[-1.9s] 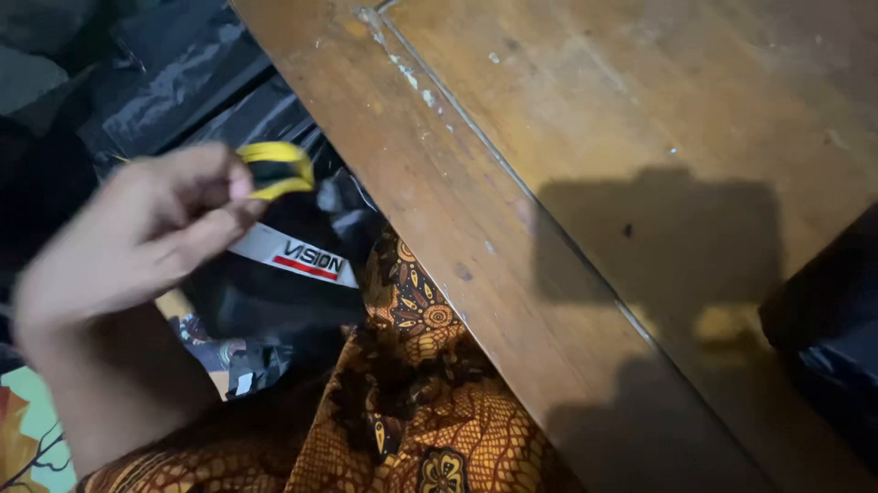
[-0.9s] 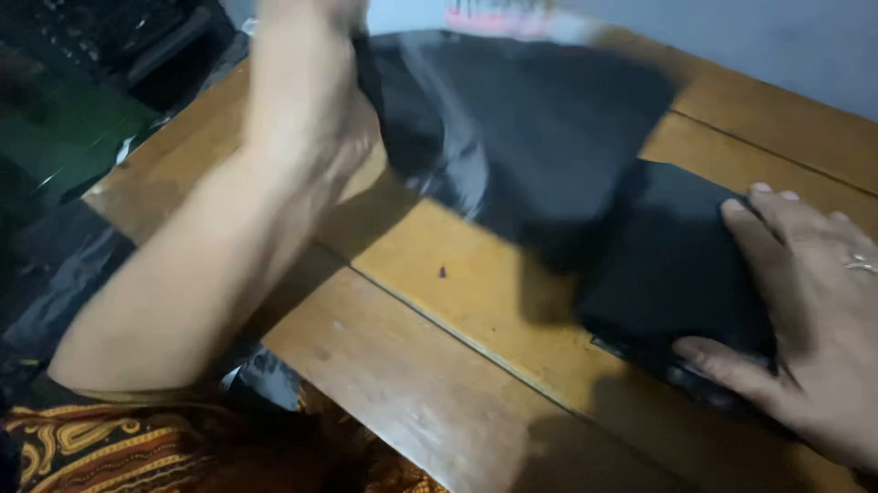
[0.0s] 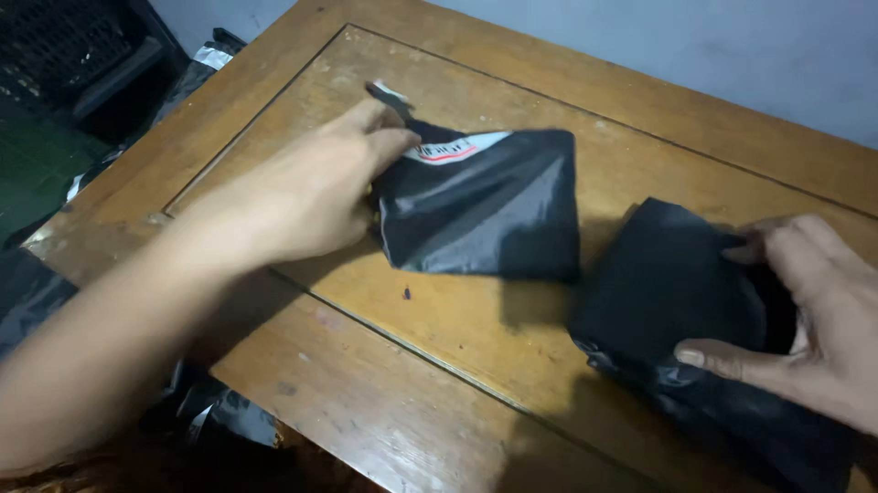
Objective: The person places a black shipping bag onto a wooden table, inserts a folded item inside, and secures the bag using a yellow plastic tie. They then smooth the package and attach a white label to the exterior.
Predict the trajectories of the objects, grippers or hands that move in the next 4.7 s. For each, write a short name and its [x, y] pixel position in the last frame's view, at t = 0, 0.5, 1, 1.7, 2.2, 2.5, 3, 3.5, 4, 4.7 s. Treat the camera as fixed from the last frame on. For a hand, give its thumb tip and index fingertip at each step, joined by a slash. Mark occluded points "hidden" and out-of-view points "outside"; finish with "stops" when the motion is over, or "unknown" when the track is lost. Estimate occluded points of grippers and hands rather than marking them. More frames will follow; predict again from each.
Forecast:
black VISION pouch with yellow zipper: [480, 203] [554, 102] [624, 155] [619, 148] [638, 175] [643, 189] [608, 169] [541, 150] [517, 183] [529, 195]
folded black fabric bundle: [700, 329] [742, 362] [731, 378] [770, 429] [743, 425] [723, 384] [709, 394] [693, 408] [685, 395] [728, 395]
left hand: [374, 205]/[421, 144] [510, 155]/[503, 124] [577, 244]/[577, 185] [556, 220]/[549, 167] [579, 219]/[563, 203] [601, 248]/[586, 256] [637, 235]/[643, 217] [625, 219]/[593, 222] [674, 250]/[642, 243] [674, 374]/[666, 318]
right hand: [689, 355]/[733, 253] [720, 406]/[724, 230] [696, 356]/[693, 240] [716, 433]/[682, 280] [713, 470]/[752, 341] [671, 386]/[723, 268] [651, 411]/[710, 280] [640, 434]/[697, 281] [636, 411]/[712, 309] [673, 351]/[681, 228]

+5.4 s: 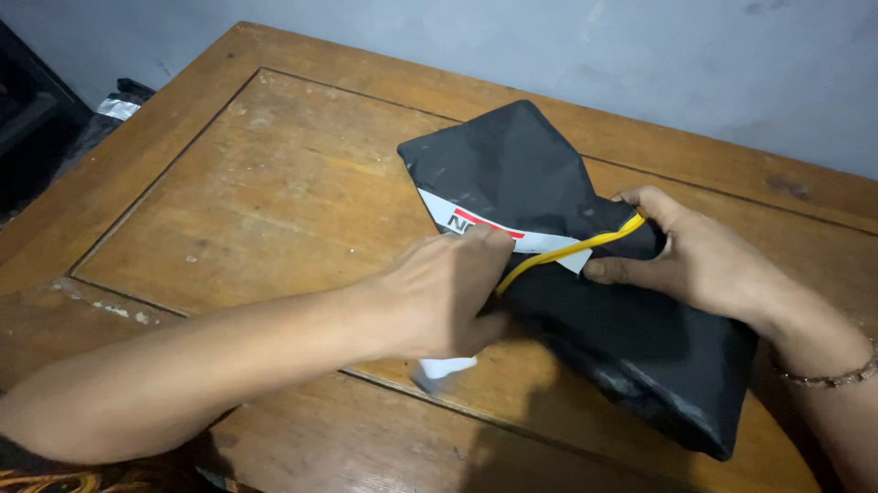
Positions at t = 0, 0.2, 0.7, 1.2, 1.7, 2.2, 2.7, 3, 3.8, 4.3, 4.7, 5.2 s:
black VISION pouch with yellow zipper: [505, 189] [506, 188] [510, 181] [508, 186] [526, 160] [531, 149] [522, 146] [501, 149] [524, 132] [572, 116] [585, 115] [551, 141]
folded black fabric bundle: [634, 329] [635, 328] [636, 320] [639, 319] [619, 301] [608, 300] [604, 300] [614, 323] [602, 331] [616, 314] [649, 333] [650, 337]
left hand: [516, 322]/[495, 277] [484, 291]/[496, 274] [496, 265]/[482, 274] [525, 295]/[513, 305] [501, 260]/[487, 241] [491, 259]/[481, 252] [498, 260]/[504, 249] [503, 270]/[531, 246] [477, 258]/[510, 215] [486, 223]/[461, 232] [499, 231]/[477, 239] [496, 273]/[518, 259]
right hand: [591, 272]/[598, 224] [589, 269]/[608, 215] [601, 252]/[624, 204] [609, 247]/[628, 202] [621, 221]/[646, 183] [615, 223]/[656, 176] [624, 228]/[660, 175] [607, 239]/[596, 218] [630, 254]/[614, 202] [666, 244]/[662, 183] [701, 225]/[685, 186] [686, 218]/[665, 183]

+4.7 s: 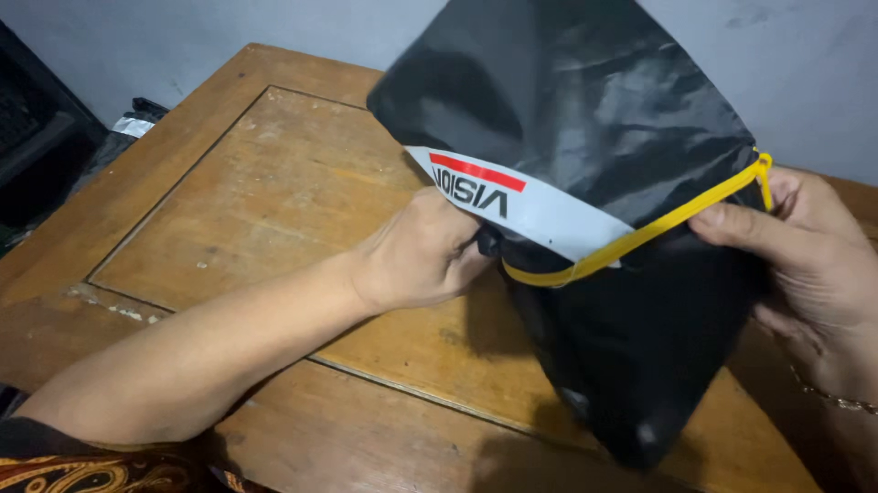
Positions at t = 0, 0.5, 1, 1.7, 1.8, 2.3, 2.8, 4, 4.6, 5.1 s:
black VISION pouch with yellow zipper: [569, 123] [539, 148] [531, 152] [509, 177] [502, 183] [503, 183] [528, 140] [595, 115] [595, 111] [564, 128]
folded black fabric bundle: [638, 329] [640, 334] [629, 337] [633, 356] [637, 363] [636, 364] [590, 308] [585, 294] [577, 295] [578, 305]
left hand: [492, 233]/[471, 240] [491, 274]/[510, 260] [488, 273]/[480, 278] [540, 325]/[501, 302] [541, 329]/[496, 310] [555, 325]/[506, 307] [494, 261]/[476, 261] [552, 279]/[519, 178] [552, 284]/[553, 196] [554, 295]/[551, 241]
right hand: [682, 224]/[668, 188] [670, 219]/[650, 187] [669, 217]/[644, 188] [636, 229]/[605, 204] [625, 238]/[599, 210] [620, 245]/[606, 224] [630, 205]/[618, 184] [663, 209]/[687, 194] [642, 223]/[681, 193] [644, 244]/[721, 147]

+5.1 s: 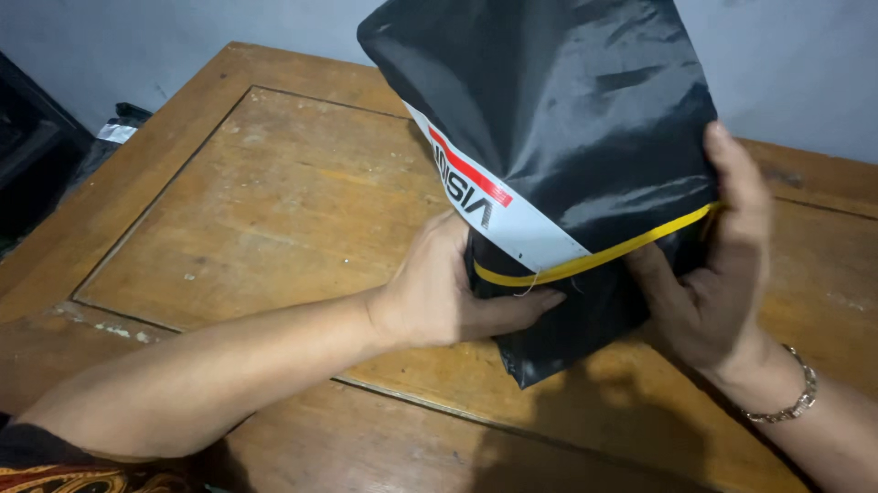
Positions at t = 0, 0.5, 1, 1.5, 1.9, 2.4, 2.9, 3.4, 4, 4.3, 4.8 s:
black VISION pouch with yellow zipper: [556, 123] [557, 116] [564, 109] [608, 88] [607, 87] [596, 82] [596, 78] [597, 82] [576, 81] [570, 95] [546, 111]
folded black fabric bundle: [576, 308] [580, 309] [577, 310] [565, 278] [571, 280] [567, 270] [565, 268] [566, 272] [564, 278] [572, 276] [561, 265]
left hand: [551, 298]/[546, 243] [556, 328]/[528, 194] [561, 301]/[519, 207] [545, 270]/[462, 124] [539, 270]/[470, 164] [534, 260]/[461, 166] [532, 255]/[463, 177] [529, 256]/[465, 176] [533, 254]/[466, 245] [537, 259]/[469, 193] [542, 246]/[486, 191]
right hand: [643, 242]/[722, 139] [628, 226]/[701, 193] [633, 223]/[703, 185] [614, 226]/[725, 187] [612, 230]/[721, 184] [606, 236]/[709, 175] [604, 231]/[709, 175] [605, 236]/[711, 184] [606, 238]/[710, 186] [605, 227]/[694, 185] [591, 232]/[655, 169]

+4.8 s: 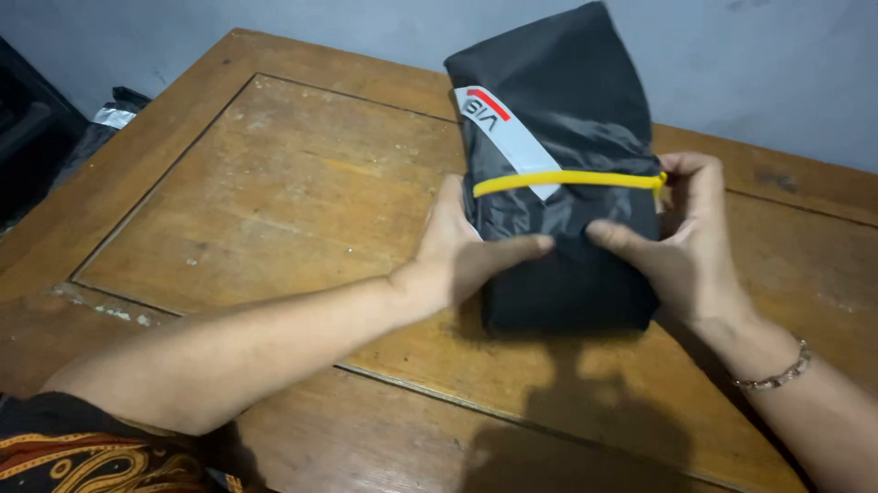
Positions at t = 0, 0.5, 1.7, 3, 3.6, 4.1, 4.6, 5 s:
black VISION pouch with yellow zipper: [556, 107] [540, 95] [554, 105] [448, 106] [525, 86] [568, 93] [584, 99] [564, 100]
folded black fabric bundle: [565, 260] [550, 248] [577, 266] [601, 215] [572, 261] [571, 283] [566, 298] [563, 292]
left hand: [548, 241]/[492, 185] [527, 218]/[496, 177] [527, 215]/[527, 201] [551, 221]/[558, 201] [541, 230]/[489, 143] [547, 247]/[517, 157] [546, 243]/[513, 163] [550, 236]/[501, 134]
right hand: [595, 228]/[659, 168] [577, 239]/[634, 167] [605, 214]/[662, 171] [523, 312]/[555, 231] [593, 221]/[633, 131] [598, 232]/[600, 194] [588, 247]/[603, 247] [568, 250]/[588, 223]

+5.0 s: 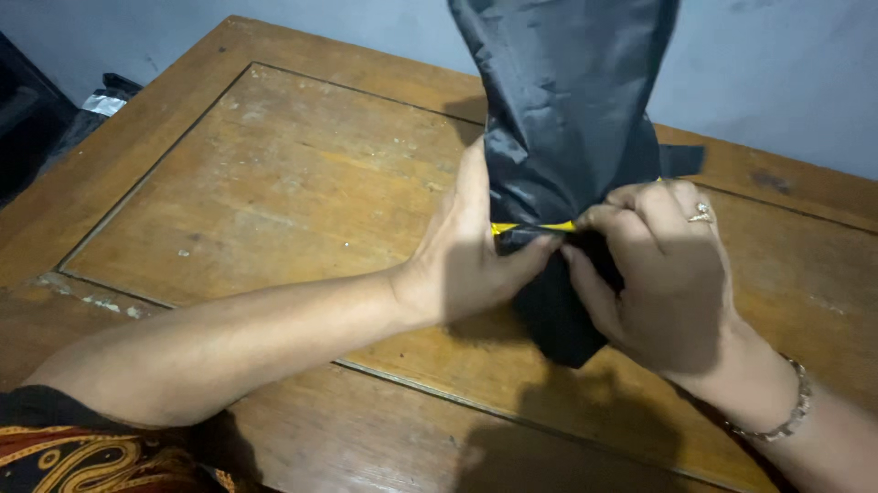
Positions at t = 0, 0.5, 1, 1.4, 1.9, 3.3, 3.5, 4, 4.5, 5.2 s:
black VISION pouch with yellow zipper: [569, 96] [577, 99] [575, 105] [628, 96] [666, 86] [651, 99] [640, 94] [590, 82] [595, 76] [542, 108]
folded black fabric bundle: [562, 290] [573, 302] [570, 302] [595, 275] [583, 230] [564, 282] [573, 277] [574, 252] [568, 241] [541, 235]
left hand: [551, 233]/[505, 129] [545, 242]/[528, 152] [525, 228]/[513, 190] [534, 217]/[516, 234] [550, 207]/[529, 104] [522, 246]/[516, 185] [550, 291]/[532, 182] [530, 249]/[499, 154] [556, 235]/[494, 146] [500, 170]/[468, 180]
right hand: [568, 248]/[589, 221] [585, 242]/[587, 239] [559, 266]/[583, 230] [636, 241]/[630, 151] [622, 222]/[642, 150] [625, 266]/[614, 200] [617, 271]/[595, 199] [591, 244]/[599, 179] [612, 215]/[596, 197] [600, 199]/[655, 137]

